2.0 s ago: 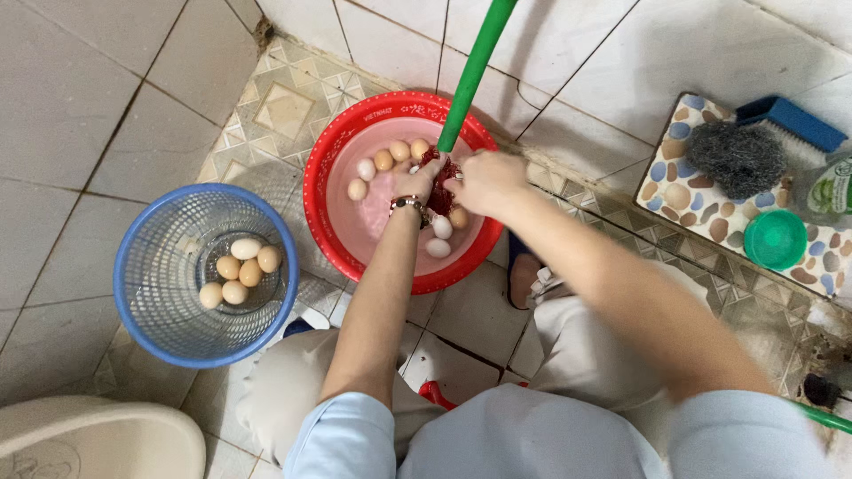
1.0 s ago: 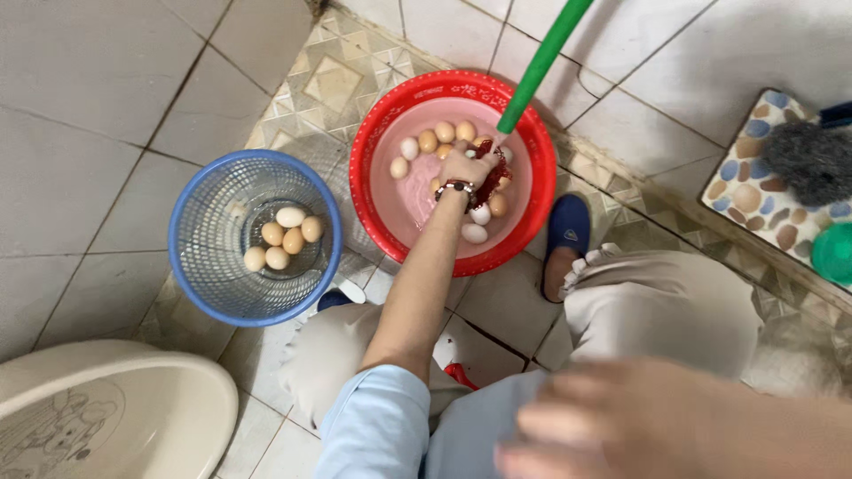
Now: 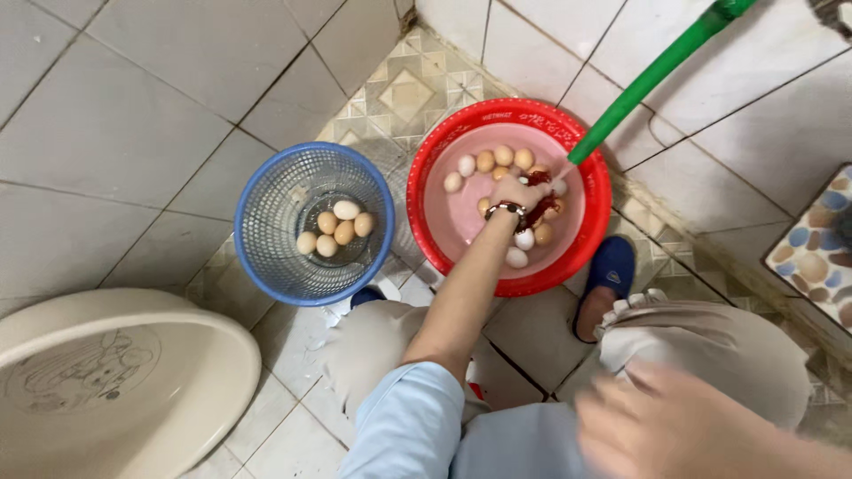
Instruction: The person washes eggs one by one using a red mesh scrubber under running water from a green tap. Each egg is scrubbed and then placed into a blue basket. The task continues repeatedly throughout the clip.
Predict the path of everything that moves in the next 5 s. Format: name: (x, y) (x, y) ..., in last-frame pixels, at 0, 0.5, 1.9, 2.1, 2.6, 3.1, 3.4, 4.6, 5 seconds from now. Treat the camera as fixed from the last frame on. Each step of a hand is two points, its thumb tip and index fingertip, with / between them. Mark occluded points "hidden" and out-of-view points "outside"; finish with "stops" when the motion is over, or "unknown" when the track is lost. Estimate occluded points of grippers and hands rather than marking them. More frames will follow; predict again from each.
red mesh scrubber: (538, 200) (524, 213) (522, 195) (526, 194) (529, 188) (553, 195) (546, 193) (543, 184) (508, 141)
white egg: (523, 180) (511, 191) (502, 179) (503, 179) (506, 172) (530, 177) (528, 176) (516, 168) (482, 142)
left hand: (549, 187)/(529, 171) (537, 198)/(516, 191) (529, 178)/(512, 173) (530, 176)/(513, 174) (531, 170)/(518, 170) (551, 175)/(543, 166) (537, 163)/(538, 166) (543, 155)/(526, 159) (506, 119)/(494, 128)
right hand: (614, 425)/(606, 398) (697, 138)/(700, 94) (613, 383)/(582, 329) (626, 260)/(610, 204) (637, 181)/(639, 162) (577, 167)/(576, 162) (553, 173)/(550, 171) unknown

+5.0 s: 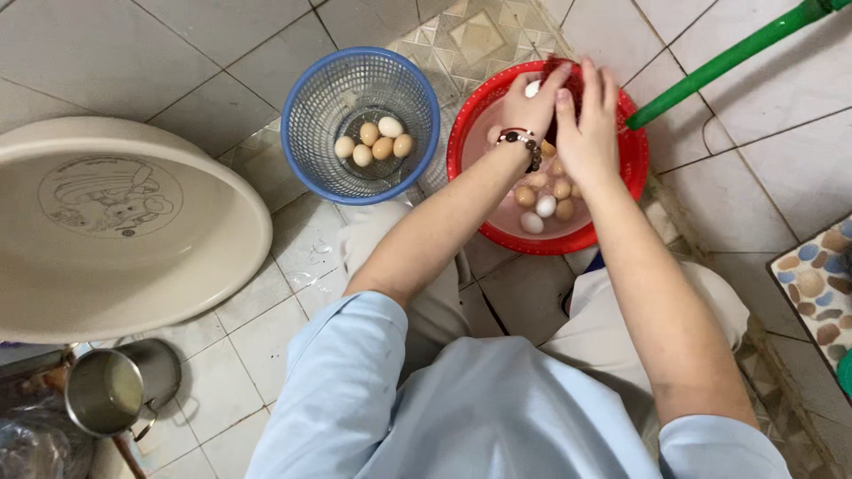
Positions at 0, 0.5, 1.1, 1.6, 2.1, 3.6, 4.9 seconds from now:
red mesh scrubber: (560, 90) (607, 77) (617, 70) (606, 69) (607, 81) (595, 82) (568, 103)
white egg: (534, 89) (574, 96) (582, 93) (598, 71) (615, 91) (574, 66) (458, 15)
left hand: (565, 69)/(549, 80) (562, 82)/(571, 77) (571, 97)/(577, 71) (583, 104)/(583, 45) (586, 131)/(600, 66) (567, 97)/(560, 56) (466, 13)/(452, 4)
right hand: (559, 94)/(587, 59) (603, 73)/(604, 70) (610, 63)/(605, 64) (644, 55)/(613, 43) (639, 58)/(618, 56) (612, 61)/(596, 46) (614, 53)/(571, 59)

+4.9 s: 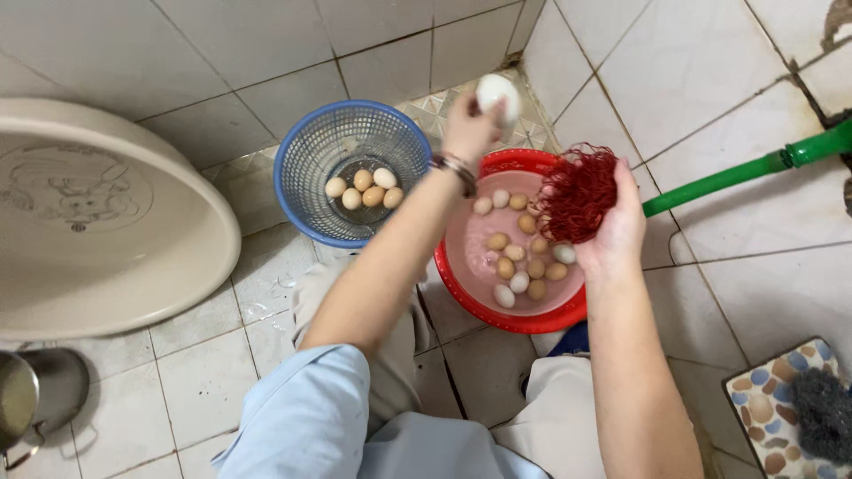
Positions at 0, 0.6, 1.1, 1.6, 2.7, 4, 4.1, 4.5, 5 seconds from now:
red mesh scrubber: (576, 194) (498, 198) (541, 192) (619, 175) (629, 233) (581, 193) (583, 191) (587, 177) (592, 179)
white egg: (498, 98) (356, 194) (377, 224) (364, 217) stops
brown egg: (497, 242) (497, 242) (497, 242) (497, 242) (477, 229) (569, 185) (565, 179) (567, 165) (570, 167)
left hand: (501, 98)/(490, 87) (359, 205)/(353, 186) (372, 223)/(380, 217) (448, 188)/(451, 164) (493, 225)/(485, 219) (571, 191)/(578, 173) (567, 178)/(573, 162) (571, 163)/(572, 151) (575, 165)/(573, 153)
right hand: (623, 164)/(585, 159) (530, 162)/(505, 164) (581, 159)/(549, 155) (672, 153)/(639, 141) (673, 214)/(649, 207) (620, 178)/(587, 175) (612, 170)/(606, 173) (540, 318)/(601, 270) (502, 324)/(488, 267)

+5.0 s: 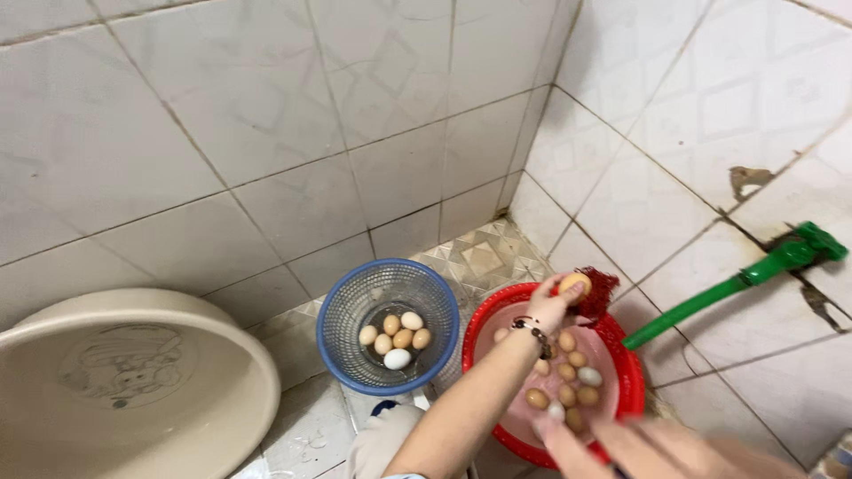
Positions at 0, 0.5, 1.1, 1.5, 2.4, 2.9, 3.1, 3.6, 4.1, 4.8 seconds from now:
red mesh scrubber: (596, 293) (609, 297) (621, 297) (616, 290) (622, 300) (610, 301) (625, 295) (576, 335) (500, 382) (483, 394)
brown egg: (575, 285) (588, 285) (618, 302) (594, 281) (611, 298) (600, 287) (603, 293) (596, 290) (564, 278) (507, 277)
left hand: (579, 283)/(574, 273) (580, 280)/(587, 276) (611, 316)/(607, 288) (584, 295)/(581, 272) (599, 318)/(602, 282) (595, 290)/(590, 277) (592, 301)/(599, 296) (578, 281)/(589, 291) (546, 269)/(560, 278) (496, 272)/(506, 282)
right hand: (572, 438)/(546, 386) (625, 292)/(612, 277) (636, 285)/(633, 285) (626, 288)/(625, 277) (616, 295)/(617, 283) (634, 291)/(627, 276) (629, 292)/(634, 273) (587, 310)/(583, 310) (506, 377)/(518, 360) (478, 374)/(484, 371)

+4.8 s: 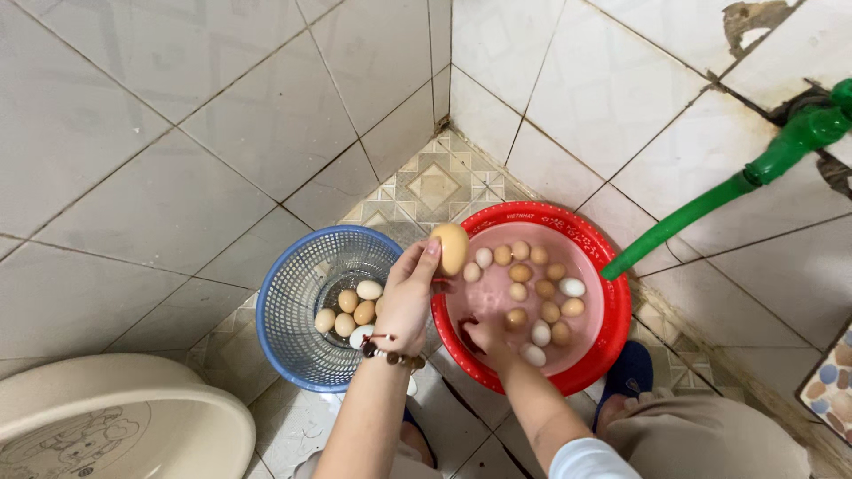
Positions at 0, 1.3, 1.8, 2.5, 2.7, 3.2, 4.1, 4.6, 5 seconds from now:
red mesh scrubber: (469, 333) (591, 222) (586, 229) (600, 227) (596, 233) (596, 230) (607, 227) (576, 238) (592, 251)
brown egg: (449, 247) (634, 280) (623, 271) (610, 259) (599, 254) (615, 249) (607, 254) (587, 266) (637, 280)
left hand: (434, 242)/(452, 245) (586, 269)/(605, 231) (558, 247)/(561, 208) (593, 263)/(565, 214) (587, 251)/(566, 209) (576, 235)/(568, 202) (561, 228)/(566, 205) (579, 253)/(566, 211) (590, 273)/(596, 227)
right hand: (458, 316)/(465, 308) (609, 197)/(588, 197) (588, 230)/(580, 217) (606, 210)/(594, 207) (614, 215)/(598, 209) (621, 207)/(601, 199) (638, 201)/(609, 189) (592, 224)/(580, 213) (607, 209)/(586, 206)

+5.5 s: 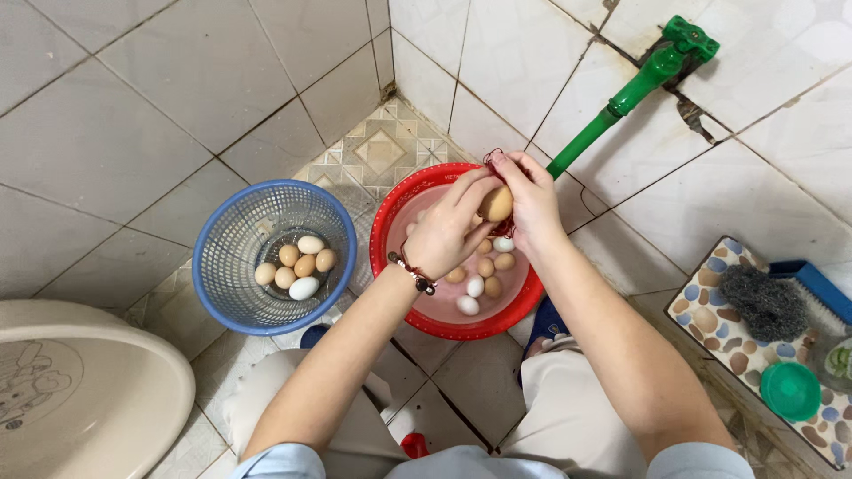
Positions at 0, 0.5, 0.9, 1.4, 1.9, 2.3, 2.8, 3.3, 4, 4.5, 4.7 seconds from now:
red mesh scrubber: (501, 200) (486, 182) (468, 202) (460, 191) (405, 208) (418, 203) (498, 187) (564, 235) (532, 200) (478, 199) (476, 185)
brown egg: (495, 202) (459, 176) (414, 161) (284, 231) (281, 255) (278, 275) (274, 300) stops
brown egg: (455, 274) (455, 274) (455, 274) (455, 274) (455, 274) (455, 274) (455, 274) (455, 256) (454, 231) (464, 197) (477, 210)
left hand: (492, 225)/(497, 179) (460, 165)/(463, 159) (430, 151)/(413, 139) (286, 216)/(282, 228) (283, 295)/(282, 296) (285, 288)/(281, 285) (410, 257)/(409, 247) (455, 292)/(456, 277) (447, 219)/(456, 227) (467, 196)/(457, 186) (478, 213)/(463, 200)
right hand: (500, 154)/(496, 160) (506, 144)/(475, 150) (479, 153)/(456, 166) (466, 149)/(448, 164) (404, 170)/(394, 184) (417, 165)/(407, 180) (507, 151)/(492, 161) (565, 208)/(552, 207) (544, 175)/(533, 174) (488, 175)/(482, 161) (497, 174)/(484, 169)

